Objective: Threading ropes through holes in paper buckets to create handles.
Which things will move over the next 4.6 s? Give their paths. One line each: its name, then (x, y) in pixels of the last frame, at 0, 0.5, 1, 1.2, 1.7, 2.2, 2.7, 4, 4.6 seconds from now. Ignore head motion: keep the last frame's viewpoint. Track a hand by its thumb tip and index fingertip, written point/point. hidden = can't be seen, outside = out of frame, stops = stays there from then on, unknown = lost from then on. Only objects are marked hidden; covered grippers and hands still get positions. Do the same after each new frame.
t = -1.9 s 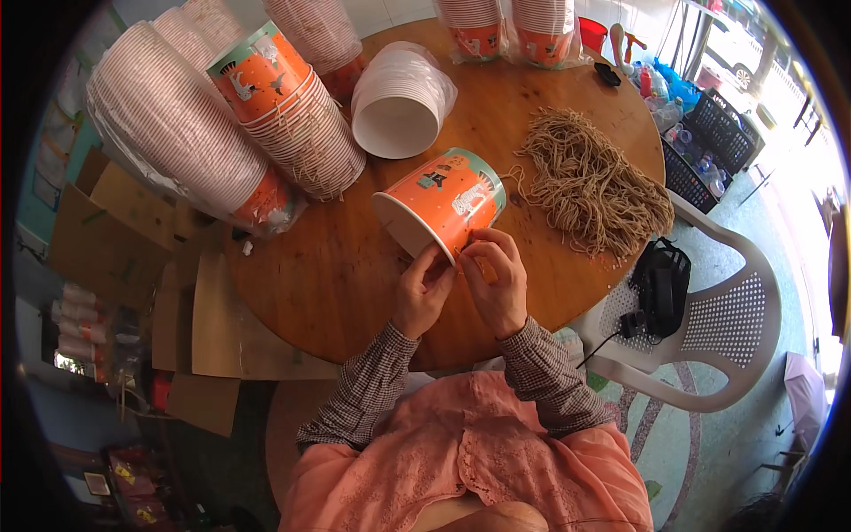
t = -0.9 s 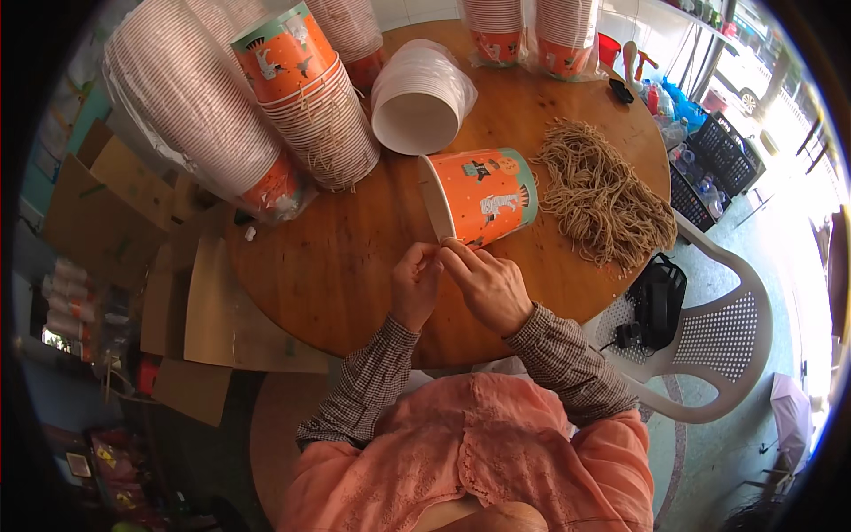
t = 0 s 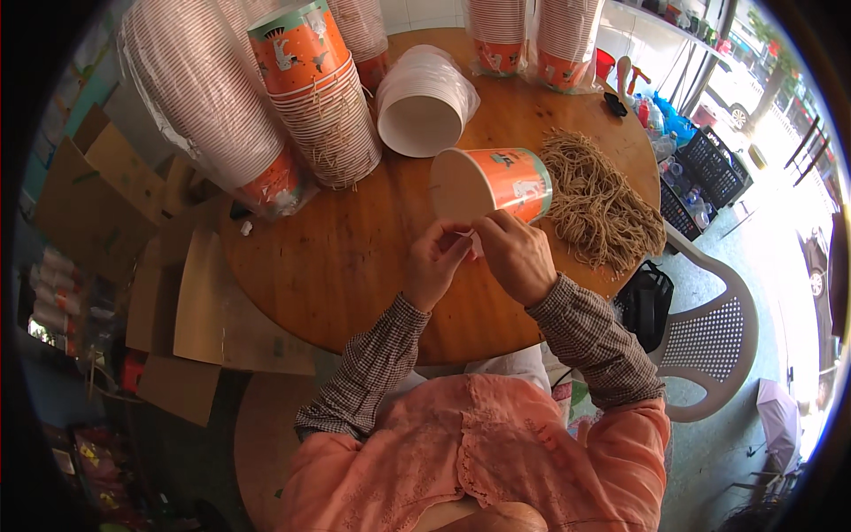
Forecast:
orange paper bucket: (492, 185) (501, 176) (480, 196) (482, 196) (485, 200) (486, 202) (489, 201) (512, 213) (524, 214)
short twine rope: (471, 233) (468, 213) (465, 190) (467, 191) (479, 198) (490, 218) (485, 208) (522, 227) (529, 228)
left hand: (469, 238)/(471, 227) (487, 204)/(486, 194) (504, 239)/(504, 215) (513, 240)/(504, 217) (518, 242)/(510, 236) (517, 245)/(509, 240) (500, 228)/(497, 230) (516, 233)/(520, 240) (528, 239)/(531, 244)
right hand: (488, 243)/(481, 228) (506, 208)/(506, 205) (521, 220)/(517, 217) (519, 228)/(517, 226) (523, 237)/(524, 235) (552, 218)/(553, 212) (525, 218)/(509, 207) (529, 204)/(529, 197) (543, 244)/(542, 228)

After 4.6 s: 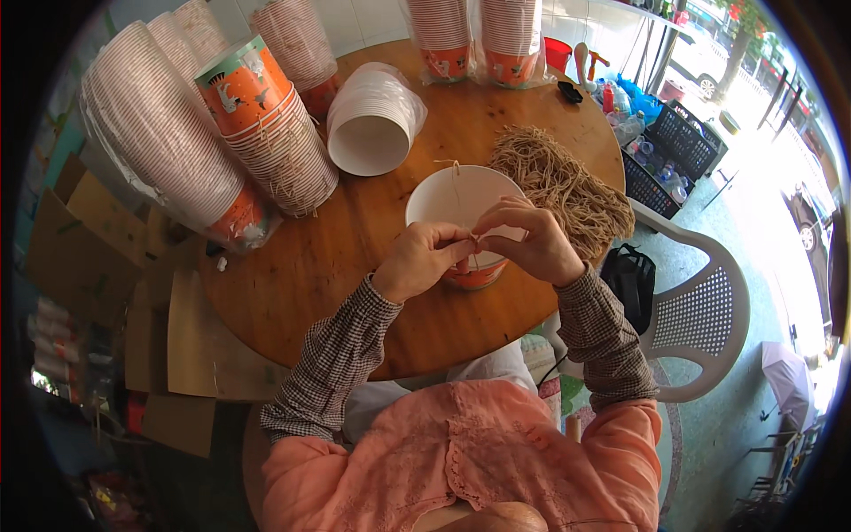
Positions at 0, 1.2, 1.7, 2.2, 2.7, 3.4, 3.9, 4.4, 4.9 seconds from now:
orange paper bucket: (465, 219) (449, 227) (464, 234) (461, 231) (446, 228) (445, 230) (436, 235) (434, 235) (429, 241)
short twine rope: (472, 233) (441, 228) (440, 256) (435, 231) (412, 236) (418, 235) (421, 224) (410, 242) (414, 240)
left hand: (473, 243)/(479, 248) (438, 241)/(437, 235) (444, 237)/(454, 236) (430, 231)/(433, 230) (421, 231)/(413, 224) (413, 232)/(421, 229) (414, 237)/(426, 235) (418, 262)/(411, 259) (408, 255)/(404, 249)
right hand: (487, 247)/(484, 230) (487, 215)/(490, 211) (454, 238)/(452, 227) (442, 235)/(441, 229) (434, 235)/(435, 228) (437, 235)/(435, 225) (433, 244)/(427, 231) (442, 228)/(441, 225) (445, 223)/(448, 221)

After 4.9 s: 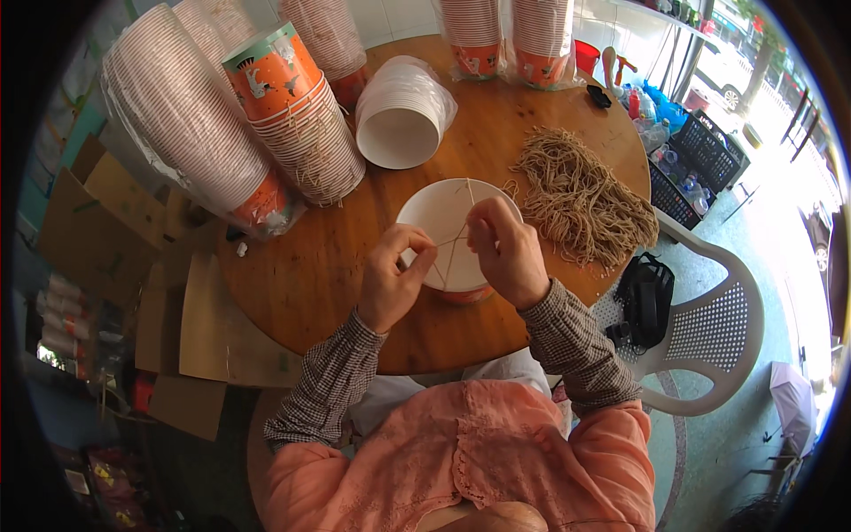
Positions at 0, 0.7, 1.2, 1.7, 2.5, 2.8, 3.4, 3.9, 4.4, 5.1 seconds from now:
orange paper bucket: (459, 238) (444, 244) (462, 225) (447, 221) (439, 210) (442, 208) (375, 161) (283, 39) (275, 36) (274, 42)
short twine rope: (457, 237) (482, 246) (518, 209) (504, 200) (504, 200) (504, 200) hidden hidden hidden hidden
left hand: (437, 251)/(433, 245) (466, 270)/(460, 266) (438, 266)/(437, 263) (404, 246)/(408, 240) (411, 244)/(407, 236) (446, 252)/(447, 215) (338, 117)/(352, 105) (217, 56)/(218, 51) (217, 54)/(218, 53) (264, 28)/(246, 12)
right hand: (476, 221)/(479, 219) (484, 200)/(486, 185) (529, 172)/(533, 167) (489, 267)/(487, 251) (483, 287)/(479, 257) (486, 287)/(482, 259) (492, 279)/(488, 261) (489, 278)/(485, 269) stops

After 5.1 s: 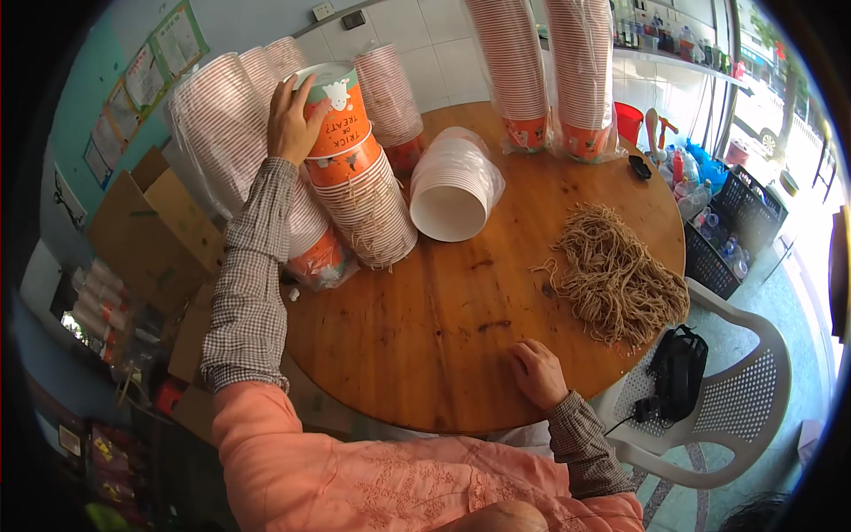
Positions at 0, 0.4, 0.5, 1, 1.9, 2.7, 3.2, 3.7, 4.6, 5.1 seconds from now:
orange paper bucket: (334, 110) (337, 139) (344, 138) (333, 140) stops
short twine rope: hidden hidden hidden hidden (542, 271) (530, 267) (530, 258) (523, 281) (539, 244) (515, 255)
left hand: (325, 98)/(308, 78) (332, 126)/(311, 115) (339, 126)/(316, 111) (423, 256)/(412, 232) (443, 290)/(441, 283) (477, 287)/(480, 285) (478, 289)/(481, 284) (515, 263)/(516, 265) (519, 249)/(523, 248) (511, 251)/(517, 252)
right hand: (517, 358)/(515, 349) (516, 360)/(515, 352) (518, 359)/(516, 353) (534, 294)/(534, 287) (549, 267)/(558, 266) (525, 250)/(527, 252) (537, 249)/(539, 252) (534, 246)/(533, 249) (544, 242)/(542, 240) (524, 265)/(525, 262)

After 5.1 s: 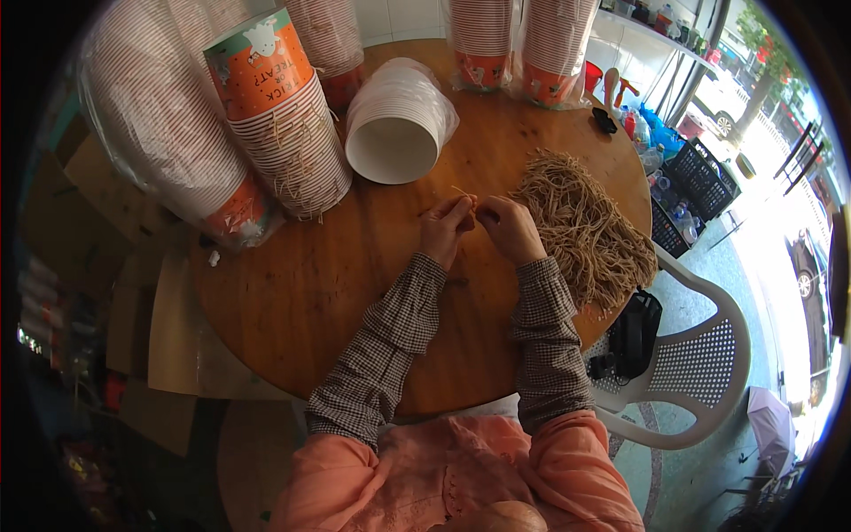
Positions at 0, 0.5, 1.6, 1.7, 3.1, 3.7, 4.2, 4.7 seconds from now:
orange paper bucket: (392, 149) (392, 149) (392, 149) (392, 149) (396, 150) (391, 176) (358, 246) (369, 205)
short twine rope: (472, 202) (485, 224) (509, 223) (508, 222) (500, 192) (505, 216) (508, 231) (483, 246)
left hand: (467, 197)/(474, 199) (453, 206)/(458, 208) (440, 205)/(437, 215) (441, 208)/(437, 212) (367, 172)/(364, 174) (376, 213)/(372, 209) (430, 277)/(407, 247) (406, 247)/(390, 228)
right hand: (484, 214)/(484, 210) (513, 203)/(515, 195) (451, 215)/(457, 213) (453, 216)/(458, 212) (456, 152)/(450, 155) (468, 185)/(465, 187) (471, 204)/(468, 206) (417, 236)/(417, 239)

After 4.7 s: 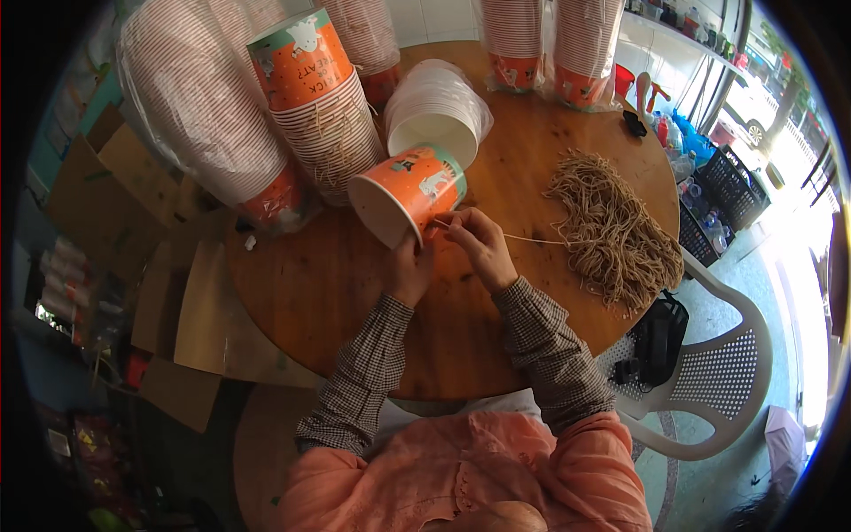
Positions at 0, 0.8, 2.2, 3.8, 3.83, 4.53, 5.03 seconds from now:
short twine rope: (516, 238) (516, 233) (517, 237) (479, 204) (485, 203) (508, 249) (519, 242)
left hand: (442, 238)/(427, 218) (440, 242)/(431, 222) (434, 238)/(428, 220) (416, 225)/(407, 229) (416, 225)/(407, 229) (417, 230)/(410, 232) (445, 230)/(443, 224)
right hand: (453, 225)/(453, 229) (449, 234)/(452, 234) (452, 232)/(452, 229) (523, 207)/(522, 204) (547, 201)/(546, 199) (458, 238)/(460, 232) (446, 241)/(444, 231)

